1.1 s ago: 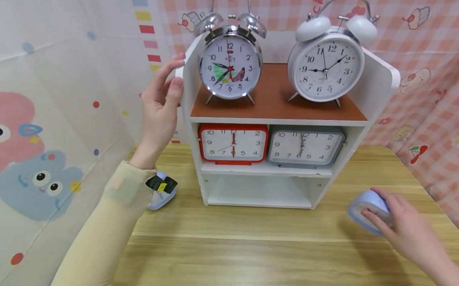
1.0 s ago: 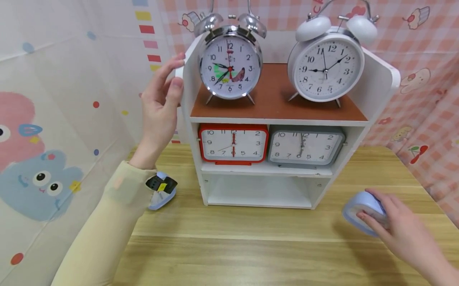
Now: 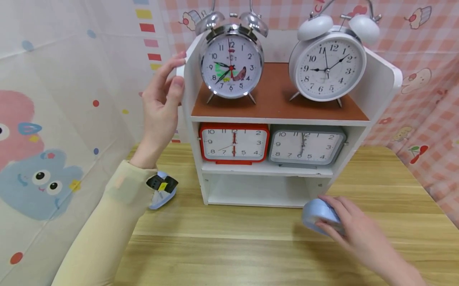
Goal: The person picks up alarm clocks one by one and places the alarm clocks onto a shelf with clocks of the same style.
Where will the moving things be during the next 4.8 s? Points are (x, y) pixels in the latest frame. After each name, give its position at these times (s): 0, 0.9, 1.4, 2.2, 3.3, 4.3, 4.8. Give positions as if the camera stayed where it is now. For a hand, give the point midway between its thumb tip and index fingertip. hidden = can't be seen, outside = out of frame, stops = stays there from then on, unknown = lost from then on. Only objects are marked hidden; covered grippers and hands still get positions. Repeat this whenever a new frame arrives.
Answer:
small light blue alarm clock: (322, 217) (284, 218) (273, 217) (253, 209) (237, 193) (229, 188) (228, 187)
right hand: (312, 208) (274, 209) (263, 208) (244, 204) (226, 189) (218, 183) (221, 180)

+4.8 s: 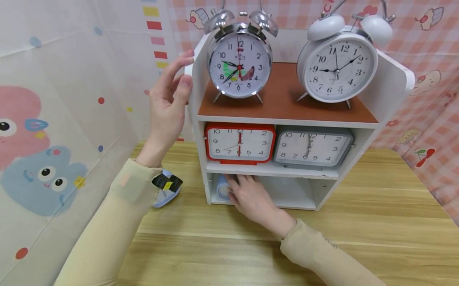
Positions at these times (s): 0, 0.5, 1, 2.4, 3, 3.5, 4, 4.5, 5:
left hand: (192, 71) (192, 72) (192, 72) (192, 72) (192, 72) (177, 81) (171, 114) (167, 138) (155, 150)
right hand: (225, 180) (227, 179) (227, 179) (222, 188) (219, 202) (223, 211) (252, 194) (298, 161) (369, 113)

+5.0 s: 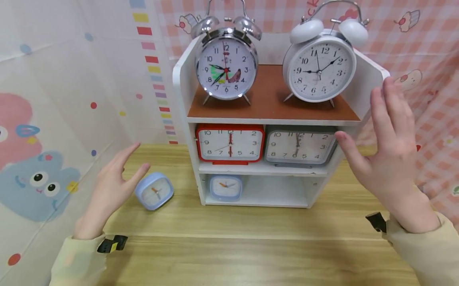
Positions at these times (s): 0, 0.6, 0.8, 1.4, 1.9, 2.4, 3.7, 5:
small light blue alarm clock: (154, 191) (154, 191) (154, 191) (154, 191) (154, 191) (156, 191) (168, 198) (195, 212)
left hand: (148, 153) (145, 163) (146, 167) (155, 177) (155, 179) (156, 180) (168, 188) (196, 202)
right hand: (348, 111) (365, 89) (360, 88) (359, 91) stops

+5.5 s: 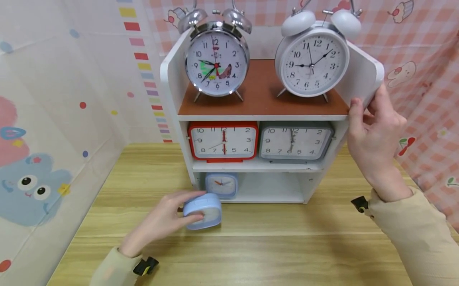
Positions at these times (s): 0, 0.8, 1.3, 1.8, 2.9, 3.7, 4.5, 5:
small light blue alarm clock: (202, 212) (230, 212) (247, 214) (266, 215) (283, 201) (284, 189) stops
left hand: (205, 202) (231, 203) (249, 205) (266, 206) (283, 193) (283, 180) stops

